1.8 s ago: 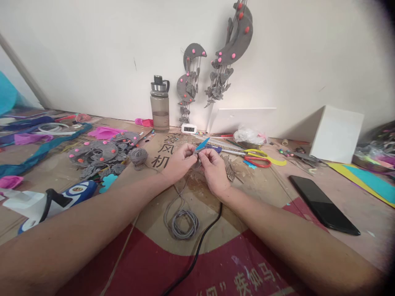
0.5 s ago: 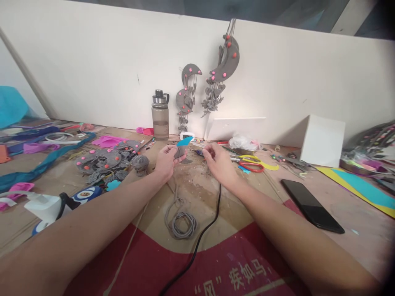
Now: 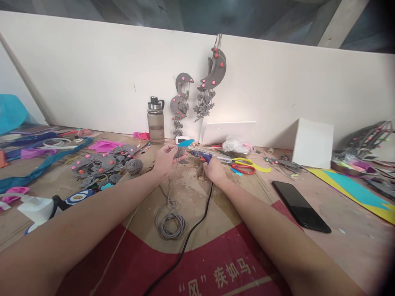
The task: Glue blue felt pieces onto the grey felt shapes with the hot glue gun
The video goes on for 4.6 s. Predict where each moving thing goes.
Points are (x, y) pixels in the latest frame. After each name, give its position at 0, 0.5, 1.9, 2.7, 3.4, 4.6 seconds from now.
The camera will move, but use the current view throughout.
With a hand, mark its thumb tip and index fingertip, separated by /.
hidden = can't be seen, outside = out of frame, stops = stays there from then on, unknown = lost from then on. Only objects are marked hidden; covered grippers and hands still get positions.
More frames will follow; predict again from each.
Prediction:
blue hot glue gun: (203, 156) (209, 140) (196, 154) (197, 153) (201, 152) (198, 153)
right hand: (206, 163)/(210, 161) (206, 150)/(207, 151) (194, 162)/(197, 153) (196, 162)/(198, 154) (198, 160)/(202, 149) (194, 162)/(198, 152)

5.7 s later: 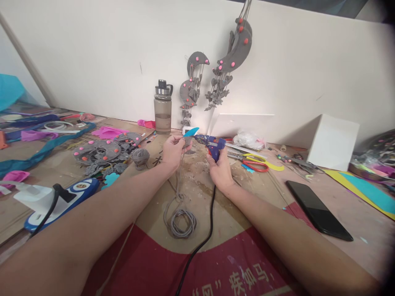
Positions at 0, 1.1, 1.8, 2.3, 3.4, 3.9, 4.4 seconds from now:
grey felt shape with blue felt piece: (189, 136) hidden (204, 141) (207, 144) (208, 145) (208, 145) (206, 147)
blue hot glue gun: (212, 146) hidden hidden (215, 156) stops
right hand: (208, 154)/(214, 142) (202, 149)/(207, 146) (203, 147)/(205, 150) (207, 146)/(208, 151) (216, 144)/(215, 147) (215, 145)/(213, 150) (210, 147)/(210, 152)

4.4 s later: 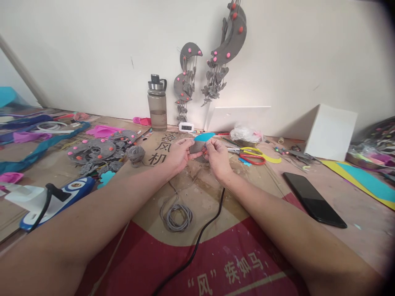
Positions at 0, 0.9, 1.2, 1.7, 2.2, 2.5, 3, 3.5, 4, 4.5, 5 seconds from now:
left hand: (197, 142)/(195, 143) (196, 143)/(194, 142) (195, 143)/(194, 142) (198, 144)/(197, 142) (201, 144)/(195, 142) (203, 148)/(199, 146) (200, 148)/(197, 144) (200, 144)/(194, 143) (203, 144)/(199, 145) (197, 140)/(192, 142) (199, 142)/(195, 143)

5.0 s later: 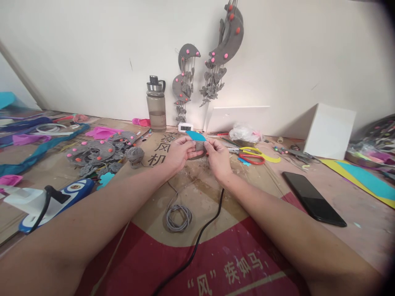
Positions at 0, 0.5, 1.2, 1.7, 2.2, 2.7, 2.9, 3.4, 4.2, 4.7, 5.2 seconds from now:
grey felt shape with blue felt piece: (197, 141) (190, 137) (179, 135) (182, 136) (181, 137) stops
blue hot glue gun: (207, 151) (207, 151) (207, 151) (207, 148) (214, 141) (212, 135) (209, 138) (209, 136) (202, 140) stops
left hand: (198, 142)/(193, 143) (190, 138)/(187, 139) (177, 135)/(176, 136) (183, 136)/(180, 139) stops
right hand: (205, 142)/(203, 145) (198, 147)/(201, 144) (203, 146)/(205, 147) (210, 155)/(215, 153) (210, 147)/(213, 147) (206, 139)/(211, 139) (203, 142)/(207, 141) (204, 142)/(207, 139) (198, 148)/(197, 141) stops

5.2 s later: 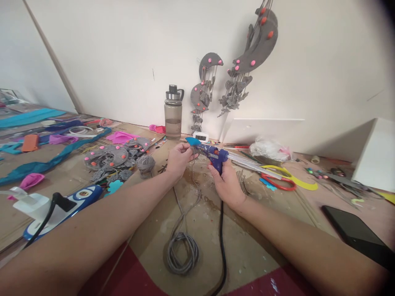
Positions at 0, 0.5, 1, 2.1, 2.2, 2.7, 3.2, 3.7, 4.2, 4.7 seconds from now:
right hand: (211, 166)/(212, 156) (213, 164)/(214, 154) (214, 163)/(215, 155) (213, 163)/(217, 165) (216, 163)/(219, 165) (211, 162)/(212, 154) (209, 165)/(210, 156) (213, 163)/(213, 157) stops

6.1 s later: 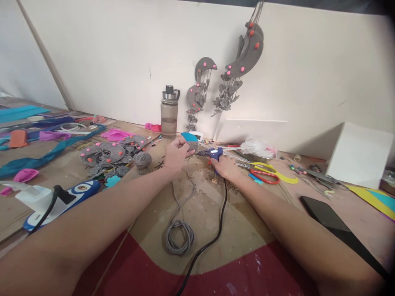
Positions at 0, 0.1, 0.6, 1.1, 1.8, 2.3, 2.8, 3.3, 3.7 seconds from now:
grey felt shape with blue felt piece: (191, 141) (193, 143) (201, 147) (202, 150) (204, 151) stops
blue hot glue gun: (214, 153) (213, 153) (215, 161) (217, 172) stops
left hand: (191, 144)/(187, 145) (193, 145)/(190, 146) (197, 151)/(197, 151) (202, 151)/(199, 152) (204, 151)/(199, 153) (202, 150)/(198, 153) (201, 151)/(200, 153) (199, 152)/(197, 154) (199, 153)/(197, 154)

